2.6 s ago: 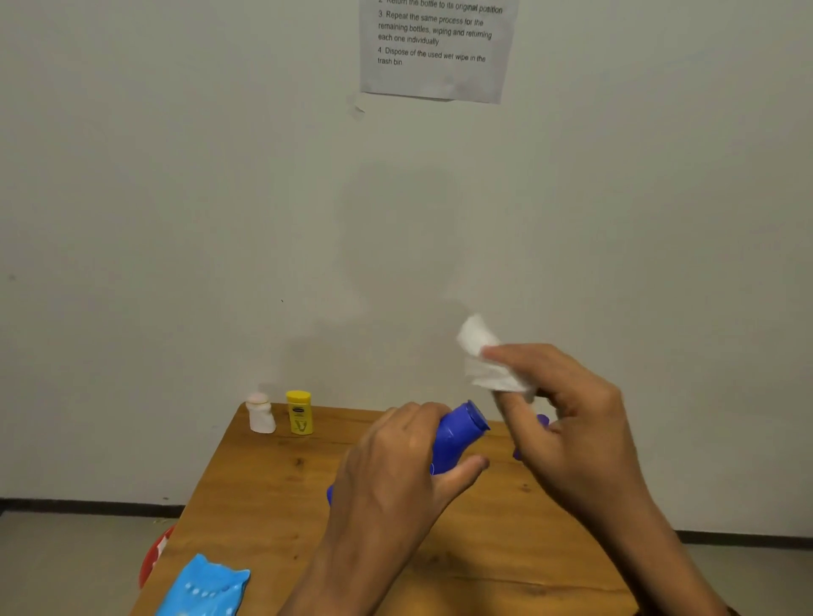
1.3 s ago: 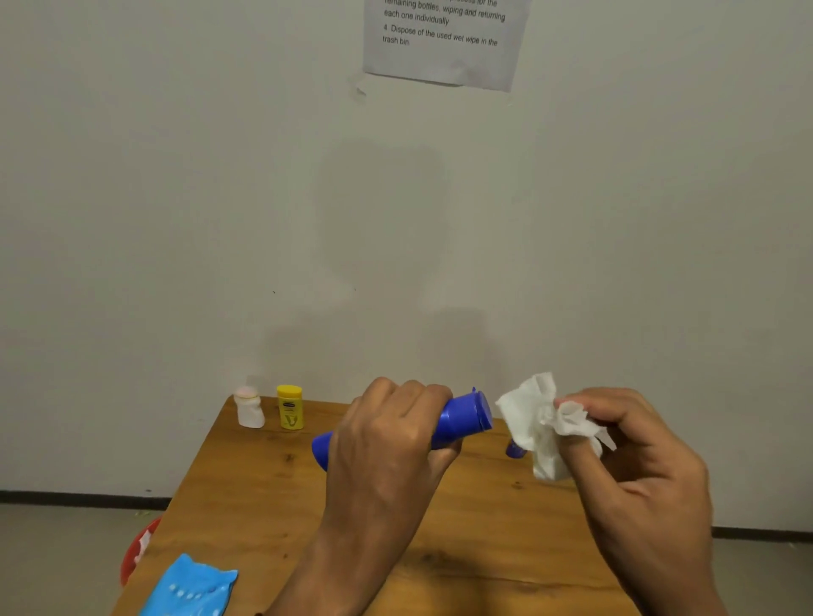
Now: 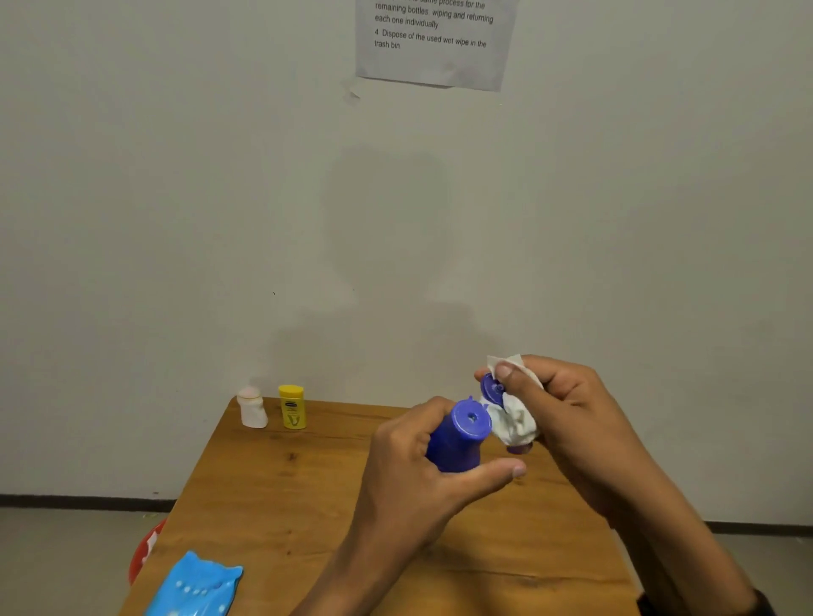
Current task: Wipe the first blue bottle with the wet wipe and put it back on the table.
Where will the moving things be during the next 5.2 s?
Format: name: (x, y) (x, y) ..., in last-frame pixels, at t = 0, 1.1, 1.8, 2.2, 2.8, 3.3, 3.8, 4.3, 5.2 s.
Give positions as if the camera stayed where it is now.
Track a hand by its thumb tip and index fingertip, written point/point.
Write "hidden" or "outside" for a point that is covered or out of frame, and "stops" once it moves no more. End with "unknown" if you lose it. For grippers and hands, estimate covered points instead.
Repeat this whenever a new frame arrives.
blue lotion bottle with front logo: (448, 451) (430, 459) (438, 456) (438, 450) (435, 466) (436, 463) (440, 478) (447, 488) (449, 443)
white wet wipe: (513, 406) (463, 379) (451, 420) (480, 385) (460, 409) (453, 413) (538, 434) (541, 465) (539, 432)
small blue bottle cap: (493, 389) (465, 419) (470, 420) (473, 421) hidden hidden (473, 411) (494, 425) (482, 392)
left hand: (531, 465)/(482, 431) (475, 428)/(460, 431) (463, 447)/(466, 437) (479, 433)/(465, 429) (476, 435)/(464, 429) (470, 430)/(462, 432) (486, 434)/(472, 432) (508, 450)/(514, 430) (503, 438)/(470, 426)
right hand: (502, 361)/(478, 385) (477, 391)/(458, 357) (467, 454)/(427, 414) (489, 402)/(458, 371) (479, 420)/(440, 395) (478, 424)/(443, 395) (502, 402)/(495, 392) (496, 450)/(476, 397) (504, 408)/(479, 382)

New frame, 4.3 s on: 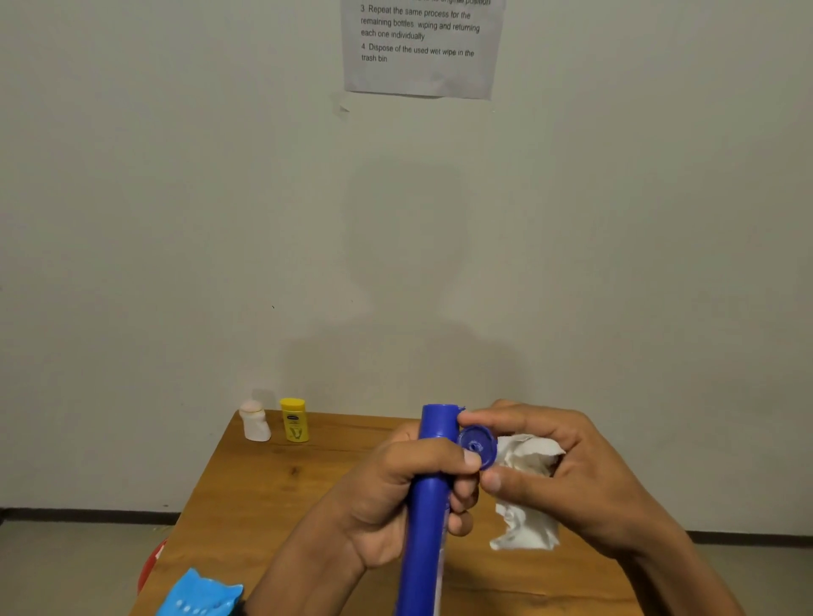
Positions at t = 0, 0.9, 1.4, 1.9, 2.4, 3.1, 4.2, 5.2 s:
blue lotion bottle with front logo: (428, 514) (435, 463) (432, 462) (435, 465) (452, 468) (399, 479) (429, 525) (341, 488)
white wet wipe: (526, 489) (526, 452) (506, 460) (501, 455) (513, 463) (479, 451) (540, 371) (403, 538)
small blue bottle cap: (478, 446) (467, 410) (451, 415) (457, 418) hidden hidden (447, 427) (318, 379)
left hand: (490, 474)/(500, 451) (490, 459)/(458, 445) (482, 451)/(453, 440) (480, 456)/(459, 436) (493, 475)/(475, 447) (458, 485)/(447, 446) (483, 497)/(472, 478) (297, 363)/(348, 407)
right hand: (480, 473)/(459, 417) (490, 428)/(463, 400) (478, 446)/(454, 413) (474, 441)/(441, 395) (471, 439)/(463, 438) (437, 406)/(501, 445) (506, 374)/(540, 353) (431, 546)/(384, 514)

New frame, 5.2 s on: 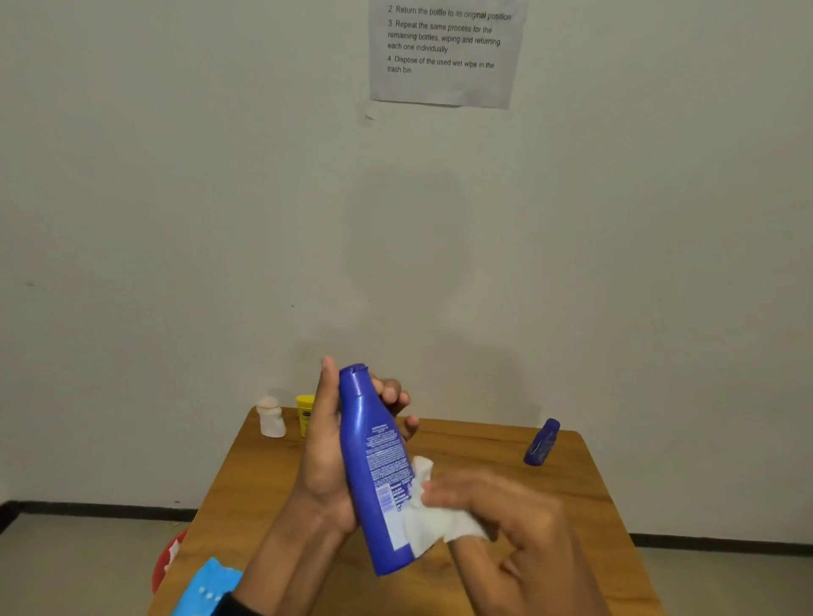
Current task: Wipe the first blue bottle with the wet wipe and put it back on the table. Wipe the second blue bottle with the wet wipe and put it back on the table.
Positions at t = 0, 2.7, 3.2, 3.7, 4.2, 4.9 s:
blue lotion bottle with front logo: (376, 470) (500, 440) (490, 441) stops
blue lotion bottle with plain front: (541, 443) (541, 443) (541, 443) (541, 443) (541, 444) (574, 449)
white wet wipe: (438, 514) (674, 523) (625, 475) (608, 463) (638, 469) (665, 457)
small blue bottle cap: (353, 370) (502, 425) (495, 423) stops
left hand: (334, 354)/(382, 396) (492, 446)/(499, 430) (487, 446)/(484, 420) (523, 417)/(530, 398) (554, 431)/(548, 411) (570, 403)/(568, 407)
right hand: (464, 522)/(420, 492) (653, 511)/(657, 523) (622, 459)/(612, 461) (630, 450)/(616, 447) (661, 461)/(648, 459) (670, 445)/(654, 445)

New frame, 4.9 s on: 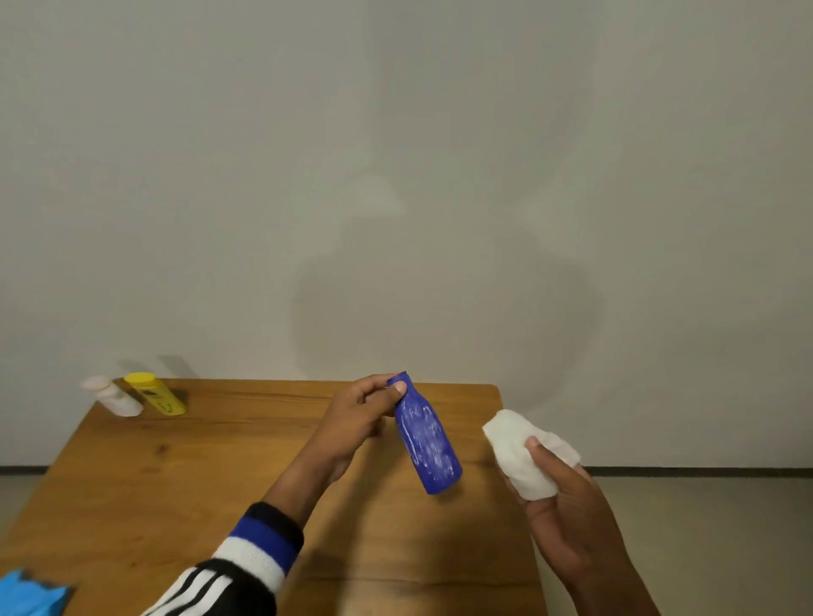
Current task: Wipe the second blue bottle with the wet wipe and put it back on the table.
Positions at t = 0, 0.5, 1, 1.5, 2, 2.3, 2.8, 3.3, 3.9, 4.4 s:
blue lotion bottle with plain front: (426, 437) (165, 574) outside outside outside outside outside outside outside outside
white wet wipe: (526, 453) (329, 499) (17, 551) outside outside outside outside outside outside outside
left hand: (405, 387)/(410, 389) (175, 479)/(201, 477) outside/(53, 555) outside outside outside/(120, 600) outside/(71, 594) outside outside outside
right hand: (529, 442)/(523, 433) (337, 483)/(340, 485) (46, 557)/(23, 508) outside outside outside outside outside outside outside

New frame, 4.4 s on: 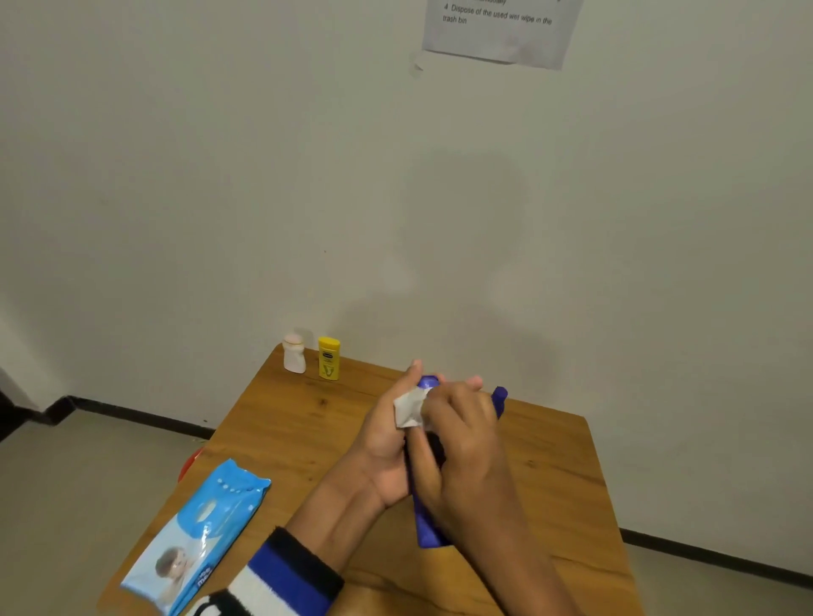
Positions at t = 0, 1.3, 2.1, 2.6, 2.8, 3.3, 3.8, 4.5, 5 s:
blue lotion bottle with plain front: (429, 467) (423, 462) (405, 453) (385, 445) (374, 416) (403, 423) (398, 434) stops
white wet wipe: (413, 409) (428, 427) (437, 445) (420, 448) (416, 483) (366, 501) (431, 472) (416, 455) (405, 438)
left hand: (424, 363)/(478, 390) (413, 359)/(454, 378) (368, 327)/(386, 377) (335, 322)/(362, 372) (297, 306)/(326, 349) (334, 324)/(359, 367) (333, 320)/(358, 363) (376, 318)/(382, 361) (360, 323)/(390, 359)
right hand: (414, 422)/(417, 423) (415, 430)/(426, 410) (429, 467)/(429, 458) (416, 474)/(414, 462) (427, 496)/(414, 483) (387, 497)/(371, 501) (426, 472)/(419, 461) (404, 476)/(403, 447) (376, 494)/(395, 417)

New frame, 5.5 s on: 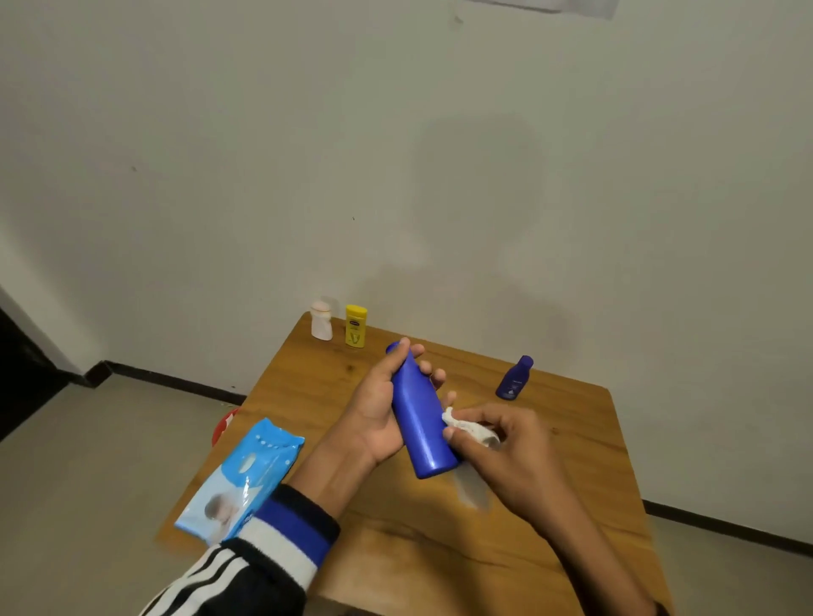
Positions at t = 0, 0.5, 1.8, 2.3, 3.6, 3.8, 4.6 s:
blue lotion bottle with plain front: (419, 413) (382, 400) (340, 411) (324, 398) (321, 377) (302, 385) (361, 409)
white wet wipe: (471, 445) (401, 446) (347, 431) (370, 466) (314, 412) (369, 424) (405, 329)
left hand: (417, 341)/(429, 354) (367, 328)/(393, 345) (296, 343)/(365, 364) (264, 351)/(334, 352) (310, 330)/(349, 344) (286, 326)/(333, 331) (381, 371)/(391, 366)
right hand: (448, 428)/(445, 419) (381, 501)/(367, 448) (349, 440)/(336, 398) (353, 464)/(370, 434) (331, 427)/(315, 405) (388, 428)/(367, 405) (412, 322)/(399, 307)

